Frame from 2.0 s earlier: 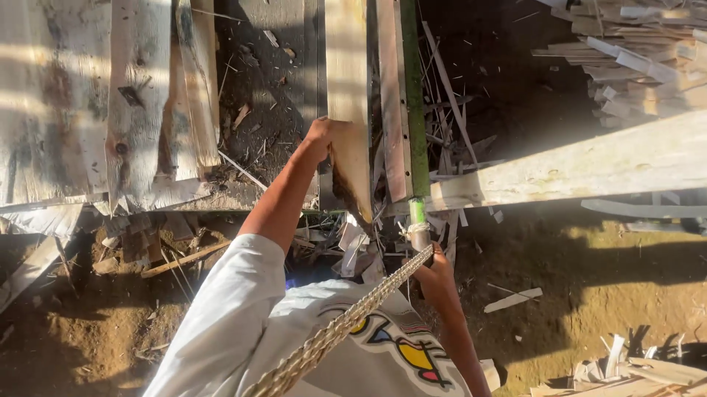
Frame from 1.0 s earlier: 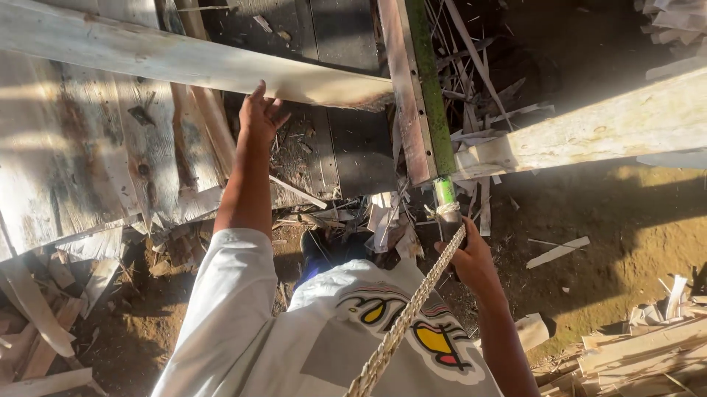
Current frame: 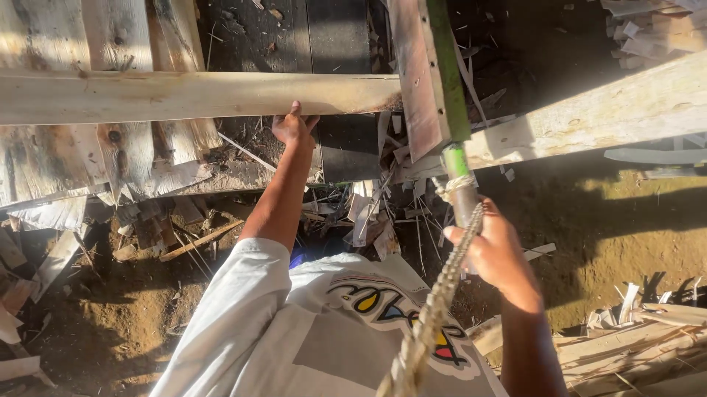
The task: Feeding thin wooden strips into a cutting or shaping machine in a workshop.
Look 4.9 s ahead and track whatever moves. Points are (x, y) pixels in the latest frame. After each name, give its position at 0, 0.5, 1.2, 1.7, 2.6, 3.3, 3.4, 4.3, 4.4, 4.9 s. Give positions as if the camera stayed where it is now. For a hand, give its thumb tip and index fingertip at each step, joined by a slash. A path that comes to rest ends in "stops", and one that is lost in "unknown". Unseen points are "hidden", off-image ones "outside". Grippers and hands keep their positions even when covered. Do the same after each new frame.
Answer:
pale wooden veneer strip: (171, 96) (140, 118) (119, 217) (166, 194) (114, 254) outside outside hidden hidden hidden
green cutter blade lever with pipe handle: (429, 83) (390, 81) (410, 45) stops
knotted wooden veneer strip: (118, 46) (118, 46) (118, 46) (118, 46) (118, 46) (118, 46) (114, 43) (72, 7) outside outside
left hand: (296, 103)/(290, 99) (290, 107)/(287, 104) (287, 226)/(289, 219) (164, 210)/(165, 208) (162, 278)/(160, 269) outside outside (148, 155)/(114, 152) (141, 135)/(100, 131) (148, 102)/(127, 98)
right hand: (450, 231)/(461, 214) (391, 224)/(397, 213) (364, 254)/(359, 224) (366, 279)/(363, 273) (362, 256)/(366, 248) outside/(197, 385) (244, 357)/(238, 342) (339, 231)/(337, 223) (344, 224)/(343, 215) (318, 208)/(317, 195)

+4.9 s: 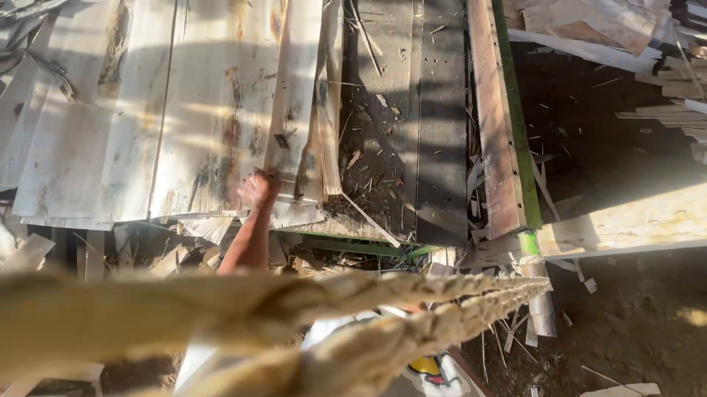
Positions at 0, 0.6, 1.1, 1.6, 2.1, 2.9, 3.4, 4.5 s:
green cutter blade lever with pipe handle: (503, 127) (503, 127) (503, 127) (503, 127) (503, 127) (522, 176) (539, 188) (511, 166)
knotted wooden veneer strip: (296, 88) (368, 146) (453, 166) (478, 168) (466, 171) (465, 158) (463, 168) (447, 146)
left hand: (280, 175)/(265, 170) (331, 236)/(334, 234) (436, 241)/(417, 217) (420, 222)/(420, 208) (412, 273)/(394, 248) (430, 217)/(425, 192) (432, 216)/(426, 192) (448, 199)/(422, 173)
right hand: (393, 287)/(392, 275) (383, 270)/(382, 251) (410, 287)/(415, 271) (427, 297)/(429, 281) (439, 290)/(426, 278) (507, 307)/(518, 282) (524, 312)/(530, 295) (498, 311)/(512, 291)

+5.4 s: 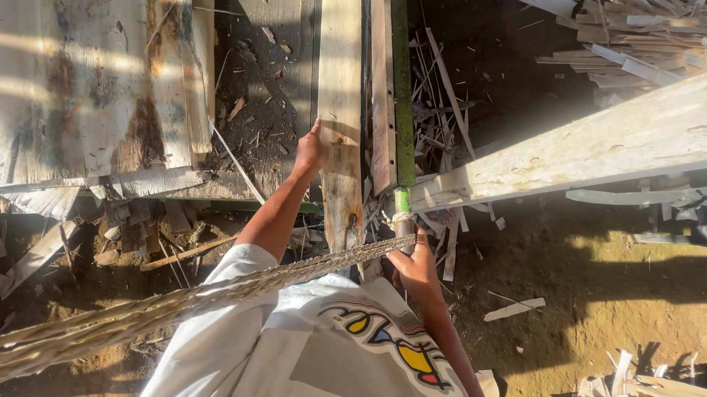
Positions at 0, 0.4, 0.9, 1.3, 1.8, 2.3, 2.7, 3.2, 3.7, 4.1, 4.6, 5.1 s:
green cutter blade lever with pipe handle: (392, 99) (392, 101) (389, 108) (391, 109) (393, 115) (392, 115) (390, 116) (387, 126) (395, 116) (394, 117) (404, 122) (387, 121)
knotted wooden veneer strip: (341, 94) (352, 93) (353, 99) (357, 98) (355, 100) (355, 98) (355, 101) (357, 101) (331, 91) (201, 67) (218, 124) (172, 116)
left hand: (320, 146)/(317, 116) (342, 142)/(331, 112) (336, 130)/(333, 107) (339, 130)/(337, 106) (342, 135)/(336, 105) (342, 133)/(337, 104) (340, 134)/(336, 105) (347, 130)/(341, 98) (335, 119)/(325, 100) (292, 103)/(287, 99) (308, 131)/(303, 130) (288, 132)/(281, 130)
right hand: (391, 249)/(403, 224) (395, 252)/(406, 225) (393, 258)/(404, 228) (389, 257)/(403, 229) (389, 260)/(401, 233) (389, 260)/(405, 230) (388, 262)/(406, 233) (384, 267)/(401, 240) (391, 257)/(407, 236) (395, 253)/(413, 234) (405, 261)/(415, 238) (385, 257)/(391, 244)

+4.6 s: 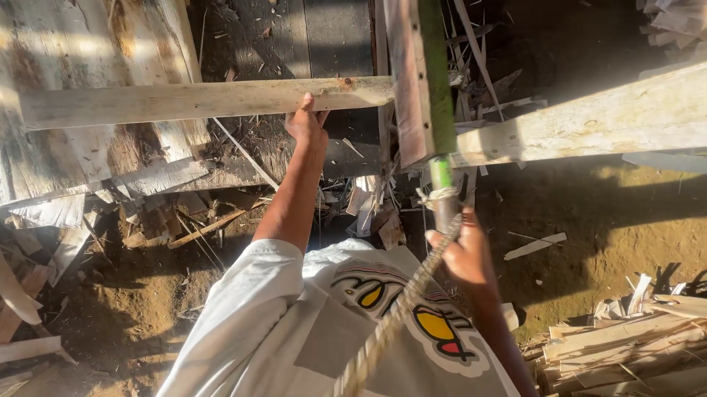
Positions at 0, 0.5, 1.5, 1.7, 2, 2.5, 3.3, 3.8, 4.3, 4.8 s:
green cutter blade lever with pipe handle: (422, 83) (398, 77) (375, 81) stops
knotted wooden veneer strip: (210, 100) (159, 102) outside hidden hidden hidden hidden hidden hidden hidden
narrow wooden offcut strip: hidden hidden hidden hidden hidden (363, 85) (384, 30) (409, 31) outside (8, 105)
left hand: (309, 95)/(303, 93) (287, 101)/(280, 98) outside (150, 257)/(124, 253) (283, 197)/(273, 179) (313, 192)/(307, 177) (306, 218)/(300, 201) (309, 200)/(300, 182) (388, 85)/(363, 24) (103, 108)/(93, 95)
right hand: (432, 235)/(441, 209) (407, 223)/(412, 209) (164, 261)/(130, 215) (235, 234)/(228, 210) (312, 234)/(318, 220) (370, 192)/(369, 188) (357, 152)/(361, 148) (403, 164)/(400, 165) (450, 154)/(448, 110) (423, 172)/(446, 129)

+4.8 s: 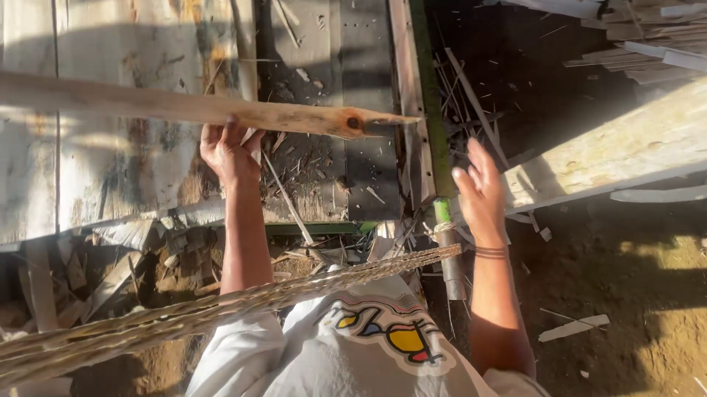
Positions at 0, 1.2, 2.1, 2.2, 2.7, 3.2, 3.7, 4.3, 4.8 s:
green cutter blade lever with pipe handle: (420, 110) (411, 128) (418, 123) (418, 124) (416, 119) (397, 25) stops
narrow wooden offcut strip: (177, 107) (239, 127) (350, 129) (350, 128) (359, 122) (363, 116) (298, 135) (174, 242) outside
left hand: (230, 116)/(224, 108) (337, 149)/(330, 145) (359, 226)/(349, 204) (359, 221)/(349, 200) (369, 212)/(356, 185) (378, 225)/(378, 216) (353, 206)/(342, 188) (263, 273)/(253, 255) outside
right hand: (456, 172)/(473, 141) (424, 262)/(435, 240) (422, 252)/(431, 235) (421, 252)/(431, 235) (424, 254)/(434, 237) (431, 246)/(419, 238) (380, 263)/(379, 259) (343, 269)/(337, 261) outside

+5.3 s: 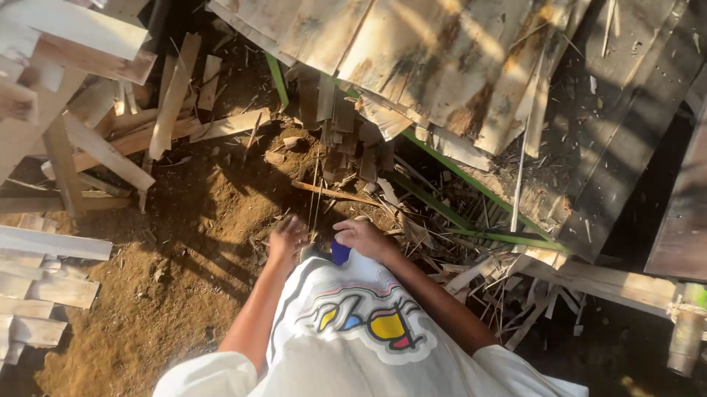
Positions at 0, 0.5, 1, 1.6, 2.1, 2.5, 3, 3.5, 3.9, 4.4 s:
wide stained veneer plank: (326, 33) (326, 33) (326, 33) outside outside outside outside outside outside outside
large veneer sheet with dark and orange stains: (431, 55) (431, 55) (431, 55) (431, 55) (431, 55) (431, 55) (474, 19) (485, 23) (479, 36) (484, 42)
left hand: (295, 220)/(299, 218) (347, 139)/(342, 135) (329, 78)/(304, 56) (328, 76)/(308, 69) (333, 59)/(325, 56) (343, 59)/(336, 59) outside (287, 67)/(282, 72) (354, 50)/(353, 55) (257, 10)/(261, 3)
right hand: (338, 239)/(334, 230) (407, 200)/(404, 193) (396, 165)/(391, 158) (347, 114)/(361, 109) (339, 113)/(362, 99) (353, 103)/(375, 77) (365, 127)/(399, 100) (389, 121)/(414, 107) (406, 123)/(433, 107) (399, 131)/(431, 108)

